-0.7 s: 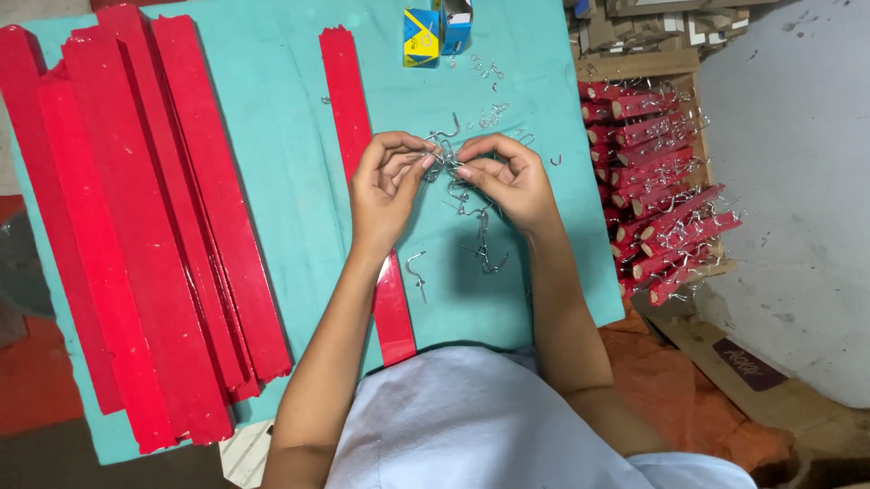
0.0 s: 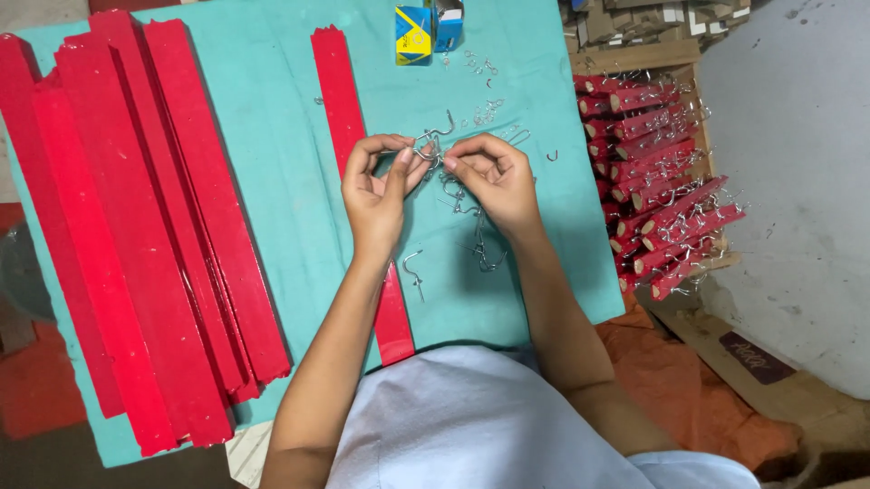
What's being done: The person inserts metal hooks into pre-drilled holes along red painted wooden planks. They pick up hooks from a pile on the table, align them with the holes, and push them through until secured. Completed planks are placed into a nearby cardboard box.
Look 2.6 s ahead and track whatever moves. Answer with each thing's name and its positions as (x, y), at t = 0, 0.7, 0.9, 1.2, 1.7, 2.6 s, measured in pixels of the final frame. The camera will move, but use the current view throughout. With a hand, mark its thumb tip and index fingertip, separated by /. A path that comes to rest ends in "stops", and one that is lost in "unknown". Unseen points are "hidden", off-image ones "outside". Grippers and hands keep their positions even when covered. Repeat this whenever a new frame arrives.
thin wire loop: (443, 160) (446, 167) (449, 169) (462, 159) (479, 133) (420, 238)
left hand: (404, 150)/(401, 145) (412, 160)/(420, 149) (413, 162)/(421, 149) (399, 155)/(409, 145) (418, 159)/(418, 133) (401, 323)/(356, 283)
right hand: (447, 163)/(450, 153) (443, 178)/(445, 166) (445, 178)/(449, 168) (461, 172)/(466, 164) (479, 146)/(491, 117) (419, 273)/(400, 229)

